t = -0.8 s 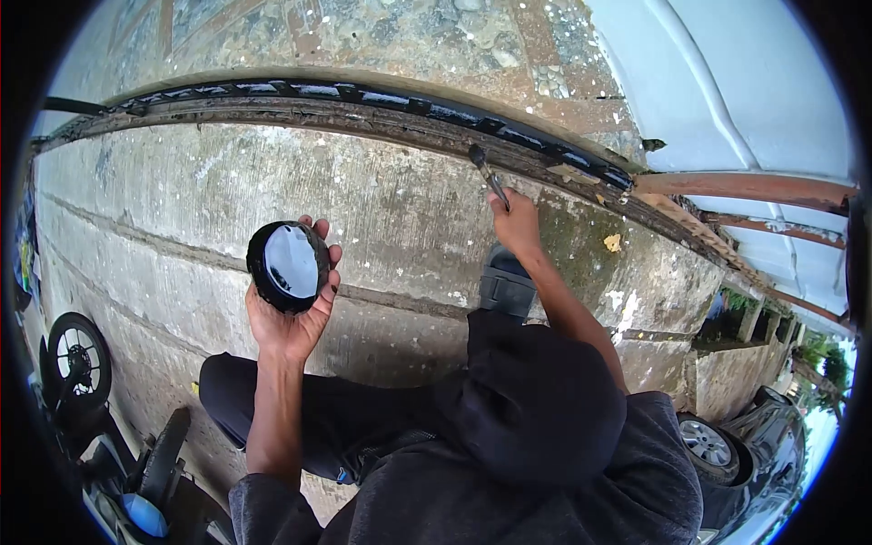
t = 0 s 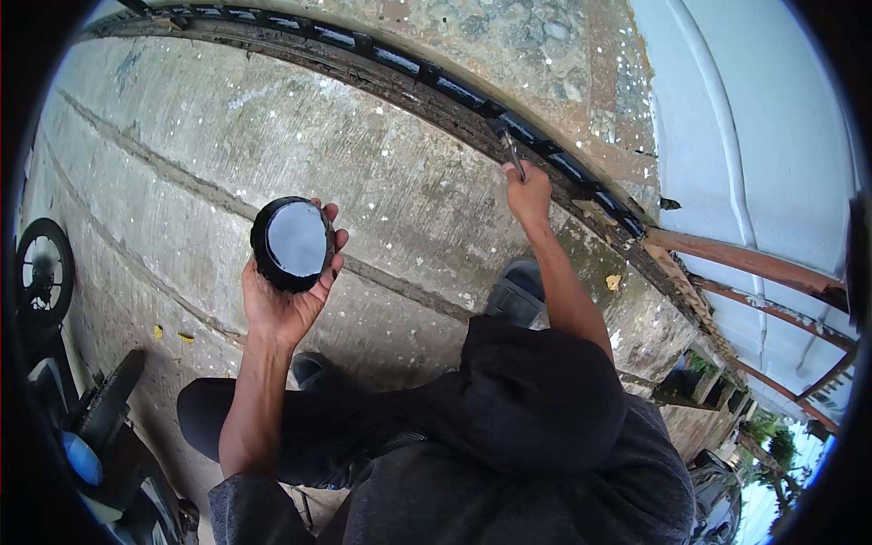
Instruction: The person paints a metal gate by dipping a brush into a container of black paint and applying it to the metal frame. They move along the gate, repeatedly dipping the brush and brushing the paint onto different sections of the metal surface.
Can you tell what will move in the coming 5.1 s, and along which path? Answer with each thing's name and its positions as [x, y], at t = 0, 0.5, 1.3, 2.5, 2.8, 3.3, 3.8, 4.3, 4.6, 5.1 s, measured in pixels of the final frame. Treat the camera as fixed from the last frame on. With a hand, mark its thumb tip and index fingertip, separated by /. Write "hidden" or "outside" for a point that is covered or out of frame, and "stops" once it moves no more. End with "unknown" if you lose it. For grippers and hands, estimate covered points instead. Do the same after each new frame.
round black paint container: [293, 244] [342, 210] [378, 196] [295, 238] [290, 238] [301, 229] [301, 220] [304, 219] stops
paintbrush with dark handle: [511, 149] [526, 153] [427, 201] [492, 145] [499, 151] [495, 159] [521, 156] [543, 178] [550, 182] [543, 179]
left hand: [269, 224]/[316, 202] [305, 189]/[355, 175] [328, 170]/[378, 167] [269, 222]/[313, 198] [264, 221]/[308, 197] [277, 210]/[321, 187] [285, 205]/[324, 182] [291, 204]/[326, 180] [293, 202]/[329, 178] unknown
right hand: [510, 170]/[510, 174] [536, 176]/[527, 182] [460, 217]/[465, 200] [494, 164]/[492, 173] [499, 171]/[492, 178] [497, 175]/[486, 180] [518, 174]/[506, 177] [544, 193]/[541, 198] [550, 198]/[546, 203] [544, 196]/[540, 201]

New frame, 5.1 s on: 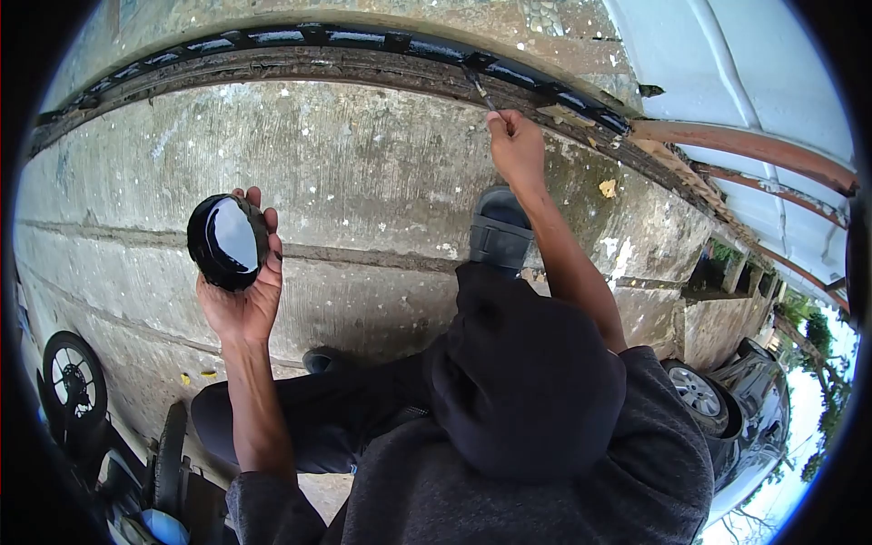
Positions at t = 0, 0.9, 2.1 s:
round black paint container: [222, 244] [223, 241] [190, 251]
paintbrush with dark handle: [485, 97] [412, 111] [257, 68]
right hand: [491, 115]/[490, 122] [427, 133]/[421, 144] [280, 90]/[273, 53]

